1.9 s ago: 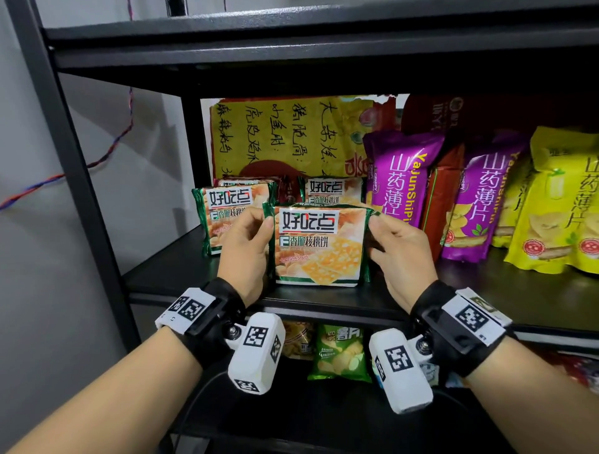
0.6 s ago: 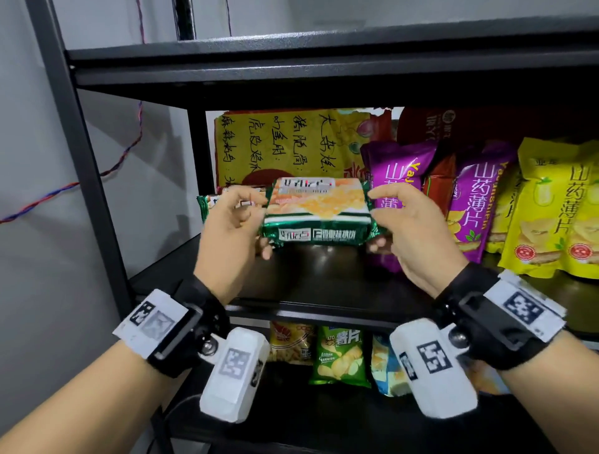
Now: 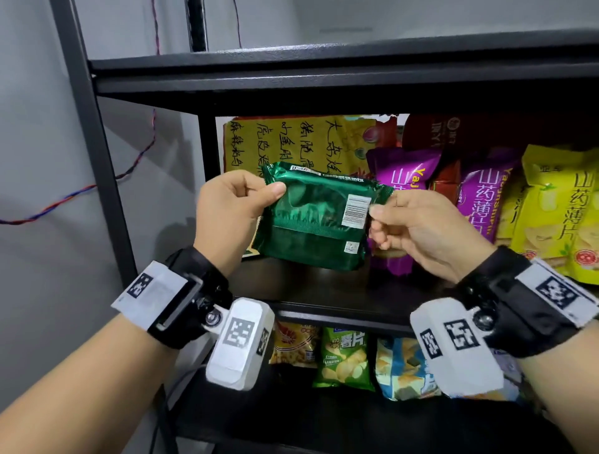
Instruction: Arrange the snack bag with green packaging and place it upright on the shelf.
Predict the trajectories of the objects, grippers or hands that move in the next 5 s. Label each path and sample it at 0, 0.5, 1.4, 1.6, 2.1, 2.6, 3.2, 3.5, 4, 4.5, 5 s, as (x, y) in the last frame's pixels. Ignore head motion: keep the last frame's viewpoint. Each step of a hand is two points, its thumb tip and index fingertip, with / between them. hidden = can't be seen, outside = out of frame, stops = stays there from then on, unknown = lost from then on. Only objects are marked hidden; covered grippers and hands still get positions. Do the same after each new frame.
green walnut biscuit pack: (318, 217) (316, 219) (328, 222) (305, 206) (312, 218) (306, 205) (263, 225) (257, 233) (252, 230) stops
green walnut biscuit pack: (332, 201) (332, 201) (332, 201) (332, 201) (332, 201) (332, 201) (332, 201) (332, 201) (311, 202) (299, 206) (291, 213)
left hand: (282, 183)/(267, 199) (312, 220)/(276, 180) (330, 253)/(316, 198) (334, 229)/(308, 193) (289, 199)/(286, 195) (336, 224)/(304, 196) (244, 226)/(244, 209) (249, 238)/(240, 222) (252, 236)/(233, 212) (251, 236)/(231, 211) (253, 234)/(216, 203)
right hand: (369, 212)/(380, 218) (367, 205)/(357, 224) (338, 247)/(344, 208) (326, 258)/(319, 217) (326, 226)/(321, 212) (307, 246)/(302, 196) (326, 229)/(336, 213) (321, 221)/(342, 214) (323, 215)/(366, 210) (323, 218)/(358, 214) (324, 225)/(348, 230)

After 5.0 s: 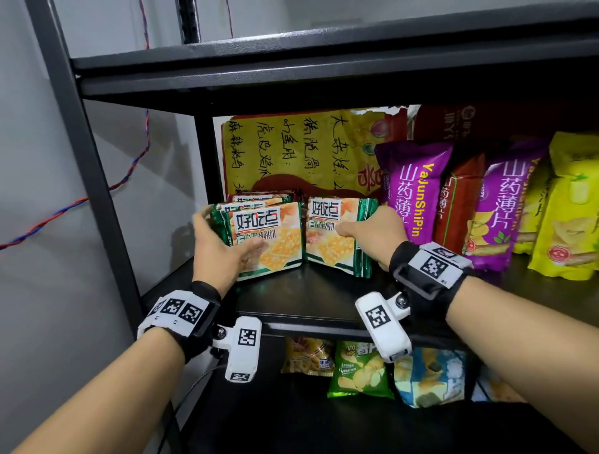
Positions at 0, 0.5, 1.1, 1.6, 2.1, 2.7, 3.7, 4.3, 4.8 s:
green walnut biscuit pack: (339, 235) hidden hidden (426, 281) (438, 294) (437, 311) hidden hidden hidden
left hand: (261, 240)/(219, 209) (327, 231)/(310, 217) (298, 224)/(295, 247) (306, 263)/(307, 262) (291, 264)/(288, 278) (296, 290)/(299, 273) (300, 244)/(300, 249) (281, 205)/(286, 218) (353, 244)/(330, 233)
right hand: (336, 227)/(362, 232) (374, 242)/(374, 241) (411, 211)/(426, 251) (403, 251)/(410, 269) (406, 255)/(421, 287) (404, 287)/(416, 289) (416, 248)/(428, 262) (409, 209)/(422, 234) (391, 216)/(377, 210)

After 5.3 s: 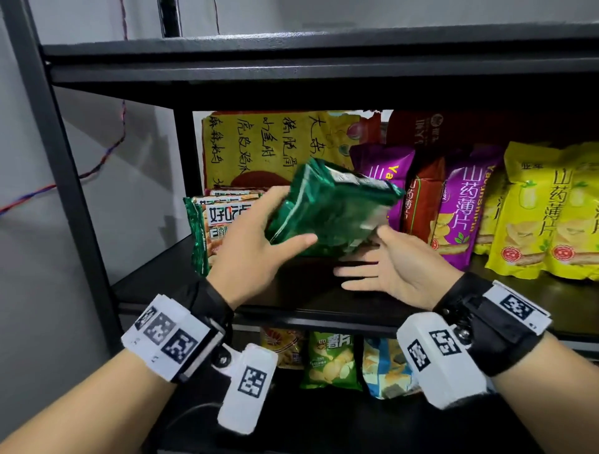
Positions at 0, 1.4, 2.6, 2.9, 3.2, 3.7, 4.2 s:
green walnut biscuit pack: (221, 229) (221, 229) (231, 231) (232, 231) (231, 229) (239, 239) (311, 231)
green walnut biscuit pack: (334, 210) (321, 240) (312, 213) (307, 213) (299, 213) (296, 200) (296, 200)
left hand: (317, 237)/(302, 185) (306, 241)/(308, 227) (184, 202)/(185, 209) (188, 199)/(194, 206) (190, 196)/(198, 206) (198, 184)/(213, 202) (205, 205)/(199, 200)
right hand: (372, 221)/(345, 230) (340, 260)/(337, 228) (335, 215)/(345, 209) (321, 218)/(334, 220) (303, 198)/(325, 200) (255, 244)/(286, 221) (330, 240)/(348, 250)

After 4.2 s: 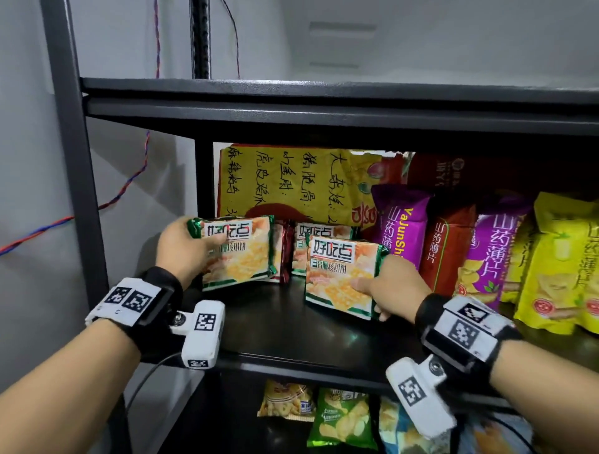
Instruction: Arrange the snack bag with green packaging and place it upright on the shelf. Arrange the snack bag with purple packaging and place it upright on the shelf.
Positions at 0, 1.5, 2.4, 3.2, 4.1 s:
green walnut biscuit pack: (234, 251) (340, 262) (382, 286) stops
purple yam chip bag: (401, 229) (394, 245) (359, 268) (355, 264) (378, 228)
left hand: (224, 238)/(217, 232) (318, 247)/(298, 211) (376, 226)/(360, 207) (362, 303)/(357, 270) (395, 266)/(394, 186)
right hand: (353, 281)/(372, 293) (407, 192)/(422, 204) (390, 198)/(372, 214) (355, 290)/(350, 270) (473, 162)/(430, 164)

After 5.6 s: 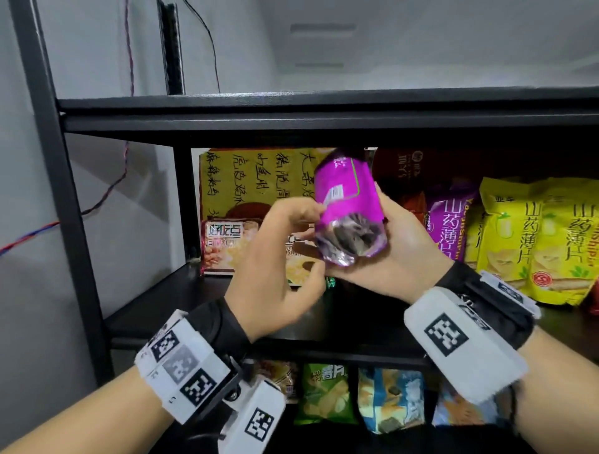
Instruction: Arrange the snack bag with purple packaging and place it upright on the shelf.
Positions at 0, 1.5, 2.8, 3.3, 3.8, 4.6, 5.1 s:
purple yam chip bag: (348, 208) (330, 218) (288, 239) (288, 239) (288, 227) stops
purple yam chip bag: (367, 223) (367, 223) (356, 221) (360, 236) (359, 254) (349, 263) (350, 263)
left hand: (325, 257)/(325, 216) (324, 289)/(307, 229) (295, 264)/(274, 236) (297, 261)/(272, 236) (332, 223)/(284, 184) (327, 198)/(342, 208) (349, 271)/(340, 245)
right hand: (366, 184)/(315, 203) (301, 261)/(307, 230) (342, 230)/(359, 230) (345, 235)/(376, 218) (344, 263)/(348, 237) (370, 196)/(345, 219) (353, 264)/(348, 246)

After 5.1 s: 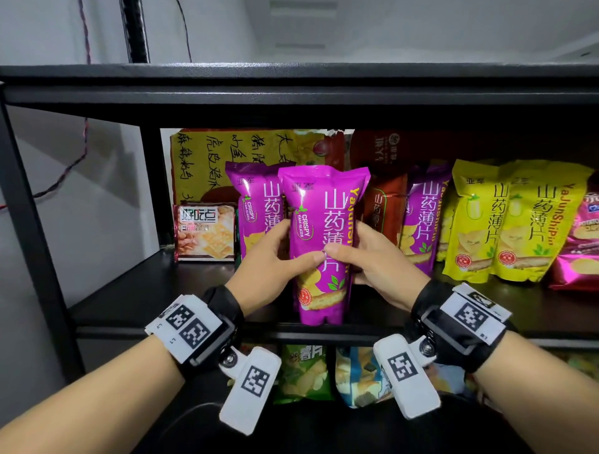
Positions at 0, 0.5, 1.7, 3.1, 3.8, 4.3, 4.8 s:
purple yam chip bag: (323, 244) (339, 213) (321, 247) (339, 236) (314, 237) (301, 239) (268, 234)
left hand: (322, 252)/(314, 227) (315, 256)/(302, 207) (362, 246)/(338, 195) (370, 282)/(345, 233) (324, 240)/(317, 214) (320, 247)/(301, 221) (280, 240)/(255, 217)
right hand: (326, 246)/(321, 228) (328, 264)/(327, 239) (344, 217)/(316, 213) (390, 207)/(349, 199) (330, 235)/(306, 231) (289, 279)/(309, 211) (380, 201)/(423, 176)

